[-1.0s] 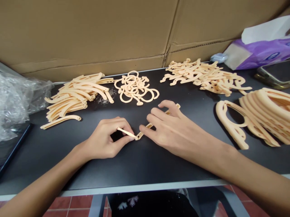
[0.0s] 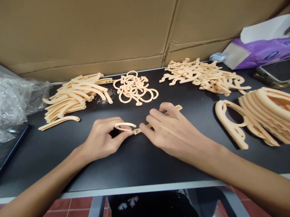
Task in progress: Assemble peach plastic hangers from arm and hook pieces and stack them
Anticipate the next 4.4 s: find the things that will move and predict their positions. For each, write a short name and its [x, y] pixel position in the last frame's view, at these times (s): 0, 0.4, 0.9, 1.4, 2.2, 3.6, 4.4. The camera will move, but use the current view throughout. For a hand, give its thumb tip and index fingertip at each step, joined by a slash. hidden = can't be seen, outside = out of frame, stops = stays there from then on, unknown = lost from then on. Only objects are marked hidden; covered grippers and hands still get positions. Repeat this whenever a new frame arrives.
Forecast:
peach plastic hanger hook: [124, 127] [125, 125] [124, 121] [108, 106] [124, 119] [127, 116] [133, 111]
peach curved hanger arm: [157, 121] [157, 121] [155, 119] [146, 118] [151, 127] [161, 125] [162, 122]
peach curved hanger arm: [60, 121] [60, 121] [60, 121] [60, 121] [60, 121] [99, 142] [108, 130]
left hand: [132, 132]/[131, 133] [132, 130]/[131, 132] [132, 129]/[129, 130] [123, 118]/[120, 119] [132, 129]/[132, 130] [114, 130]/[121, 124] [124, 126]/[123, 125]
right hand: [150, 124]/[151, 130] [149, 125]/[149, 130] [147, 124]/[146, 127] [142, 121]/[137, 118] [135, 132]/[135, 130] [140, 125]/[139, 125] [144, 121]/[144, 122]

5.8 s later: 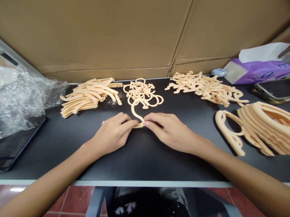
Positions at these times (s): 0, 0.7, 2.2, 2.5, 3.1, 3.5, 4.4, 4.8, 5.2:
peach plastic hanger hook: [137, 110] [142, 109] [138, 116] [137, 116] [137, 116] [137, 116] [139, 107] [140, 104] [138, 101]
peach curved hanger arm: [163, 125] [163, 125] [165, 127] [165, 128] [166, 128] [166, 128] [162, 127] [162, 123] [158, 121]
left hand: [132, 127]/[138, 125] [135, 129]/[138, 127] [136, 132]/[136, 133] [136, 133]/[138, 134] [137, 133]/[140, 133] [136, 131]/[139, 131] [132, 127]/[135, 125] [131, 125]/[135, 124] [127, 120]/[130, 120]
right hand: [147, 123]/[143, 127] [146, 122]/[146, 127] [145, 127]/[144, 131] [145, 128]/[144, 133] [146, 130]/[146, 136] [149, 129]/[144, 132] [148, 122]/[143, 120] [148, 118]/[146, 120] [149, 118]/[147, 119]

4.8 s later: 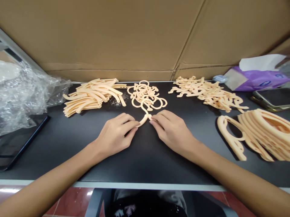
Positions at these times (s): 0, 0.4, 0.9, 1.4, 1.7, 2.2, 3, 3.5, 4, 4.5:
peach curved hanger arm: [131, 127] [128, 122] stops
left hand: [136, 127]/[140, 126] [132, 122]/[135, 121] [142, 162]/[147, 141] [138, 164]/[137, 136] unknown
right hand: [154, 121]/[151, 122] [155, 120]/[152, 121] [155, 161]/[153, 138] [152, 163]/[155, 135] unknown

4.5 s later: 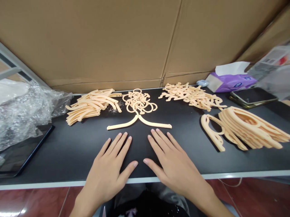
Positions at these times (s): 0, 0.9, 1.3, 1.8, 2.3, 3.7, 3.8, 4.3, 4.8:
peach plastic hanger hook: [136, 107] [135, 107] [139, 107] [131, 105] [130, 105] [127, 100] [125, 99] [128, 103] [126, 107]
peach curved hanger arm: [154, 124] [153, 124] [158, 127] [151, 119] [149, 118] [144, 122] [143, 119] [146, 120] [145, 123]
peach curved hanger arm: [124, 125] [125, 123] [125, 122] [122, 120] [121, 120] [117, 118] [116, 117] [119, 120] [116, 123]
peach notched hanger end piece: hidden hidden hidden hidden hidden [167, 113] [165, 114] [160, 120] [156, 122]
left hand: [134, 163]/[132, 138] [134, 119]/[131, 116] [134, 122]/[133, 122] [130, 119]/[129, 117] [129, 118]/[128, 117] [126, 116]/[122, 117] [126, 115]/[122, 115] [130, 118]/[126, 119] [132, 121]/[129, 121]
right hand: [146, 160]/[148, 137] [146, 160]/[147, 137] [166, 149]/[157, 143] [177, 99]/[179, 98] [173, 95]/[175, 96] [156, 116]/[164, 120] [154, 120]/[159, 120] [150, 125]/[157, 125] [147, 126]/[153, 126]

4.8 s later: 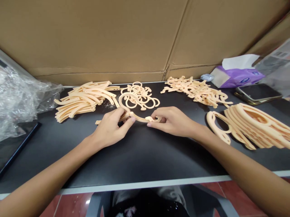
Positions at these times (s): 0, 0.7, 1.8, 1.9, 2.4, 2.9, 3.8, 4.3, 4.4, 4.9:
peach plastic hanger hook: [126, 102] [112, 100] [114, 102] [113, 101] [114, 103] [114, 103] [110, 99] stops
peach curved hanger arm: [146, 120] [139, 117] stops
peach curved hanger arm: [114, 121] [105, 119] stops
peach notched hanger end piece: [159, 119] [168, 116] [167, 119] [166, 119] [167, 119] [166, 120] [164, 122] [165, 122] [165, 121] hidden
left hand: [133, 119]/[129, 119] [125, 113]/[121, 114] [126, 113]/[122, 115] [125, 113]/[123, 115] [125, 113]/[123, 115] [124, 113]/[123, 115] [124, 112]/[121, 113] stops
right hand: [149, 124]/[156, 124] [157, 118]/[164, 122] [156, 119]/[165, 124] [156, 119]/[165, 124] [157, 119]/[165, 125] [156, 120]/[167, 125] [158, 122]/[164, 125] [161, 119]/[166, 124] [162, 117]/[167, 122] [158, 116]/[159, 120]

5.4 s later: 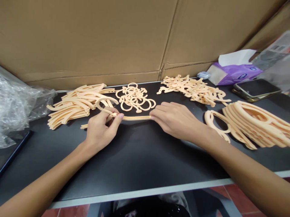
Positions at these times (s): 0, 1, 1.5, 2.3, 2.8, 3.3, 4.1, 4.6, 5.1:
peach plastic hanger hook: [104, 104] [118, 87] [127, 92] [132, 99] [134, 102] [134, 104] [129, 120] [126, 123] [136, 106]
peach curved hanger arm: [135, 118] [140, 108] [149, 117] [156, 123] [156, 125] [156, 125] [145, 136] [147, 134] [158, 121]
peach curved hanger arm: [98, 123] [105, 113] [113, 117] [120, 122] [121, 124] [122, 125] [109, 133] [110, 135] [125, 133]
peach notched hanger end piece: hidden [171, 110] [178, 125] [191, 130] [192, 129] [191, 129] [177, 118] [176, 118] [186, 111]
peach notched hanger end piece: hidden hidden hidden hidden [190, 92] [175, 91] [134, 124] [124, 117] [125, 120]
left hand: [120, 115]/[117, 116] [112, 113]/[114, 106] [119, 117]/[121, 110] [124, 122]/[126, 118] [126, 123]/[127, 121] [128, 124]/[126, 121] [131, 128]/[130, 118] [121, 120]/[124, 120] [122, 121]/[124, 123]
right hand: [153, 116]/[155, 119] [161, 107]/[159, 112] [161, 102]/[173, 114] [195, 96]/[188, 92] [187, 92]/[184, 92] [179, 83]/[179, 79] [140, 121]/[146, 122] [134, 138]/[133, 132] [144, 118]/[145, 120]

